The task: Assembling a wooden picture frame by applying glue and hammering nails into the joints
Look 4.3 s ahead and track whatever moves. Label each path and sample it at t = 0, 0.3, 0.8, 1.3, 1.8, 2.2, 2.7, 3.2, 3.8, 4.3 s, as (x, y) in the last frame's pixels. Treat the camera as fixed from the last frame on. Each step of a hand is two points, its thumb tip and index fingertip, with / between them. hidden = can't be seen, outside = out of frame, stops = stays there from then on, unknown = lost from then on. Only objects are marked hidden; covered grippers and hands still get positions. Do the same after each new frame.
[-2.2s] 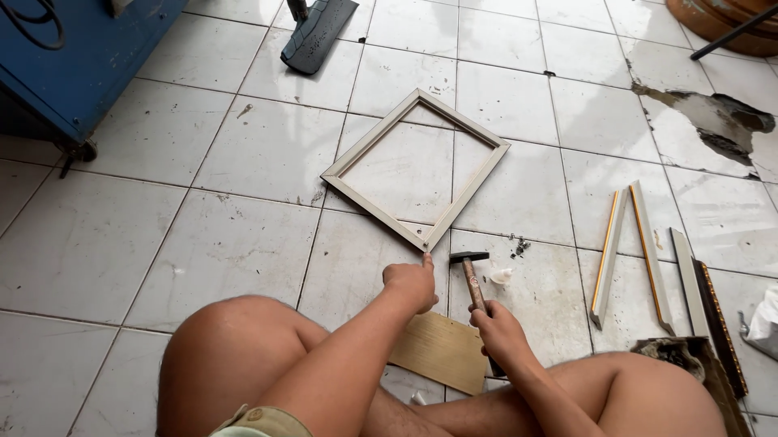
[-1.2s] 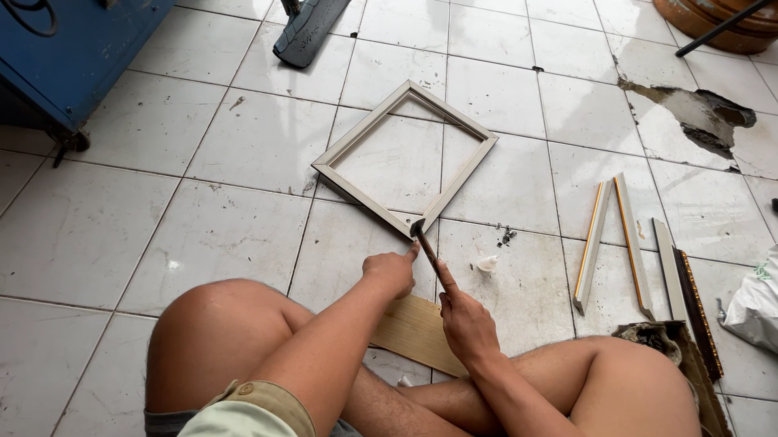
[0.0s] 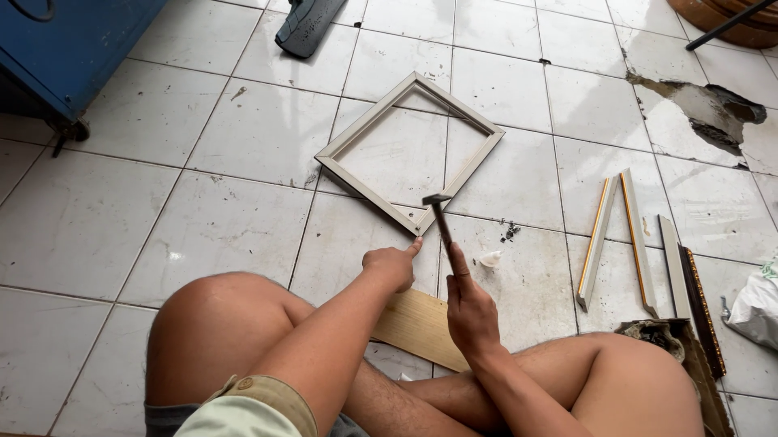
wooden picture frame: (411, 151) (412, 147) (414, 149) (416, 149) (418, 148) (417, 146) (416, 151) (422, 143) (413, 155) (439, 152)
wooden-handled hammer: (449, 243) (442, 256) (446, 251) (449, 245) (442, 259) (440, 259) (452, 275) stops
left hand: (413, 275)/(415, 243) (412, 276)/(415, 242) (411, 274)/(415, 242) (412, 273)/(416, 241) (412, 273)/(416, 242) (411, 273)/(415, 241) (419, 267)/(413, 235) (419, 255)/(415, 229) (418, 246)/(409, 216) (396, 227)/(414, 211)
right hand: (452, 283)/(452, 245) (448, 289)/(444, 253) (450, 284)/(449, 247) (451, 281)/(454, 242) (446, 290)/(443, 252) (446, 290)/(444, 253) (449, 289)/(452, 307) (443, 278)/(452, 299) (434, 246)/(426, 248) (476, 197)/(462, 198)

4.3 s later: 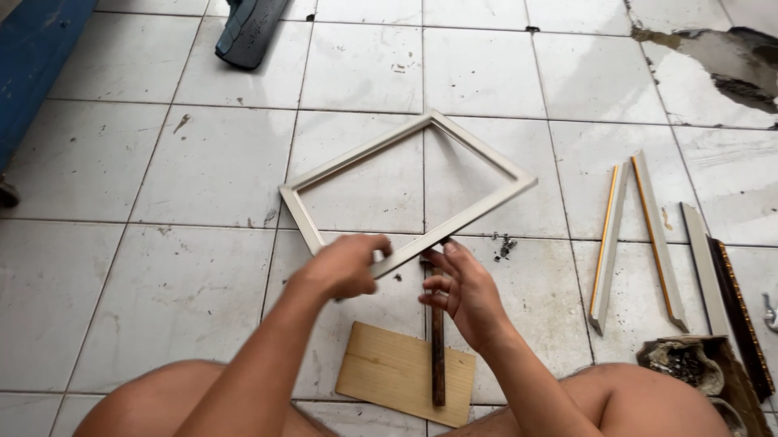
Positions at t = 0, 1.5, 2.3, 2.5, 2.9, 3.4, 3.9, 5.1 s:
wooden picture frame: (405, 189) (357, 160) stops
small metal nail: hidden hidden hidden hidden hidden hidden (495, 233) (481, 213)
left hand: (364, 288)/(386, 260) (362, 255)/(373, 234) (397, 301)/(381, 274) (397, 302)/(380, 277) (397, 302)/(383, 269) (403, 301)/(385, 270) (401, 306)/(384, 272) (412, 318)/(390, 273)
right hand: (450, 247)/(439, 239) (563, 229)/(566, 230) (521, 237)/(521, 231) (522, 235)/(523, 233) (528, 231)/(522, 223) (498, 230)/(502, 229) (498, 232)/(496, 228) (478, 202)/(479, 191)

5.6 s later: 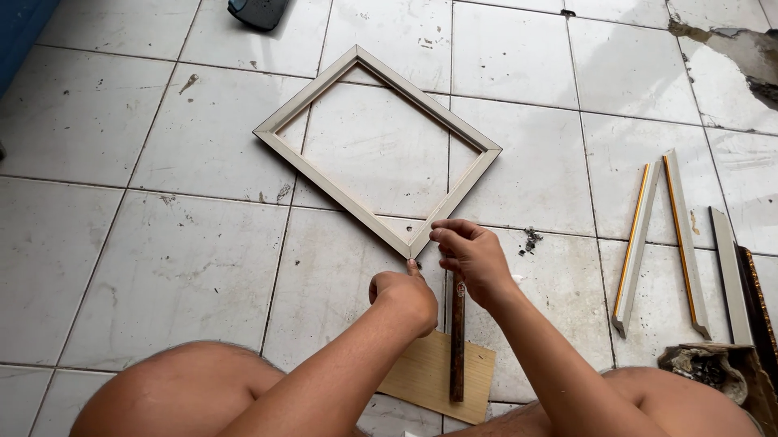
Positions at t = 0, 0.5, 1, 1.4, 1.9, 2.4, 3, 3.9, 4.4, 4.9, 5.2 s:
wooden picture frame: (378, 146) (377, 147) (377, 149) (377, 149) (374, 152) (378, 160) (379, 172) stops
wooden-handled hammer: (458, 313) (458, 313) (458, 313) (458, 313) (458, 313) (467, 321) (455, 304) (451, 303) (449, 301) (451, 293) (450, 294)
small metal nail: (432, 235) (409, 248) (411, 251) (411, 252) (412, 255) (412, 255) (412, 255) hidden hidden hidden hidden
left hand: (415, 324)/(409, 273) (401, 326)/(410, 271) (399, 328)/(410, 270) (399, 328)/(409, 271) (402, 323)/(410, 269) (428, 330)/(410, 275) (429, 337)/(410, 284) (428, 331)/(411, 274) stops
right hand: (434, 234)/(434, 227) (416, 258)/(405, 244) (417, 254)/(415, 212) (417, 254)/(416, 211) (430, 260)/(428, 232) (453, 333)/(479, 317) (465, 354)/(467, 317) (464, 355)/(459, 310) stops

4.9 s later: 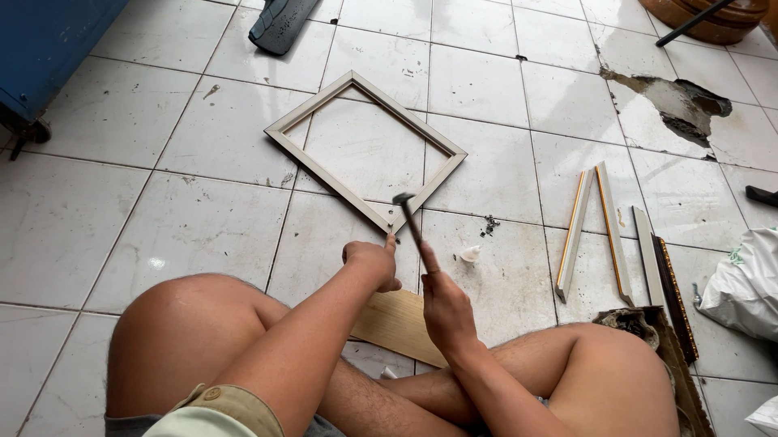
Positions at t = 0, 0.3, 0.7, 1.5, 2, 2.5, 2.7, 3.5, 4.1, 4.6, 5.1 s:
wooden-handled hammer: (419, 242) (419, 243) (415, 248) (412, 254) (421, 250) (433, 266) (423, 274) stops
left hand: (398, 283)/(388, 239) (397, 282)/(385, 239) (398, 282)/(386, 239) (397, 285)/(386, 240) (397, 285)/(385, 239) (404, 285)/(385, 238) (404, 276)/(387, 239) (406, 271)/(388, 232) (406, 272)/(389, 225) (400, 244)/(388, 230) (261, 275)/(223, 308)
right hand: (428, 280)/(425, 241) (427, 280)/(422, 243) (424, 283)/(418, 246) (421, 285)/(413, 248) (423, 280)/(423, 246) (426, 284)/(436, 276) (451, 270)/(448, 266) (520, 209)/(520, 204) (506, 211)/(505, 212) (553, 214)/(551, 204) (587, 310)/(578, 304)

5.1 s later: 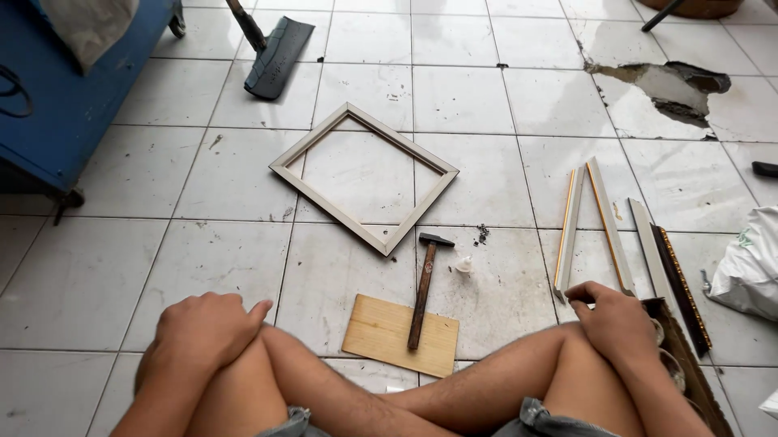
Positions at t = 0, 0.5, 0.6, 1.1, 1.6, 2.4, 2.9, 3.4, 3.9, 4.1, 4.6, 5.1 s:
wooden-handled hammer: (424, 283) (424, 283) (424, 283) (424, 283) (424, 283) (424, 283) (424, 283) (424, 283) (424, 283) (424, 283) (432, 288) (427, 257)
small metal nail: hidden hidden hidden hidden (403, 258) (380, 243) stops
left hand: (259, 301)/(230, 333) (292, 311)/(254, 322) (322, 310)/(285, 317) (382, 299)/(371, 275) (390, 298)/(379, 261) (393, 296)/(377, 256) (394, 296)/(378, 256) (394, 298)/(378, 256) (393, 299)/(378, 256) (391, 299)/(378, 255) (385, 297)/(374, 257) (383, 298)/(378, 257)
right hand: (579, 305)/(571, 300) (566, 317)/(564, 307) (559, 315)/(557, 307) (456, 307)/(453, 298) (403, 262)/(403, 256) (381, 243)/(379, 239) (380, 242)/(377, 238) (379, 244)/(377, 239) (393, 259)/(388, 247) (410, 303)/(410, 291) (416, 295)/(423, 293) (414, 276)/(423, 246)

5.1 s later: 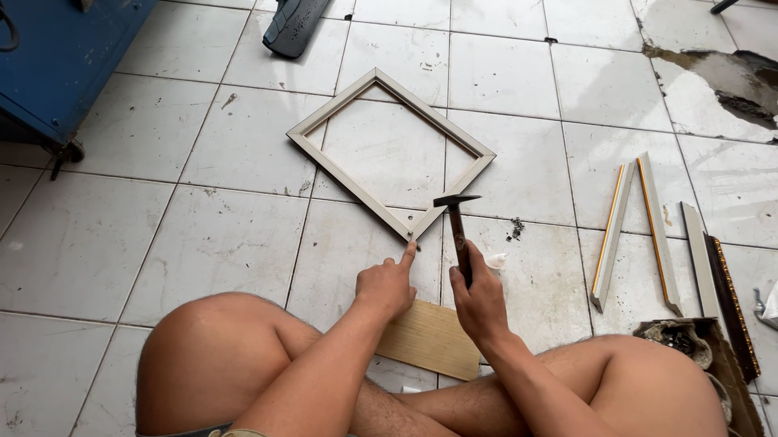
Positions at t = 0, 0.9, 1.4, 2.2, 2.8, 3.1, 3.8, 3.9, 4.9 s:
wooden-handled hammer: (462, 249) (438, 259) (432, 254) (432, 258) (438, 248) (433, 258) (461, 275) (454, 279) (444, 281)
left hand: (411, 288)/(408, 244) (405, 285)/(408, 250) (404, 285)/(407, 249) (404, 288)/(409, 251) (405, 286)/(409, 250) (405, 286)/(408, 251) (423, 271)/(410, 242) (421, 250)/(393, 235) (406, 241)/(382, 241)
right hand: (451, 270)/(462, 239) (444, 285)/(434, 245) (442, 280)/(432, 239) (440, 284)/(429, 244) (443, 275)/(441, 234) (443, 283)/(431, 243) (451, 277)/(463, 263) (450, 284)/(463, 268) (446, 286)/(455, 269)

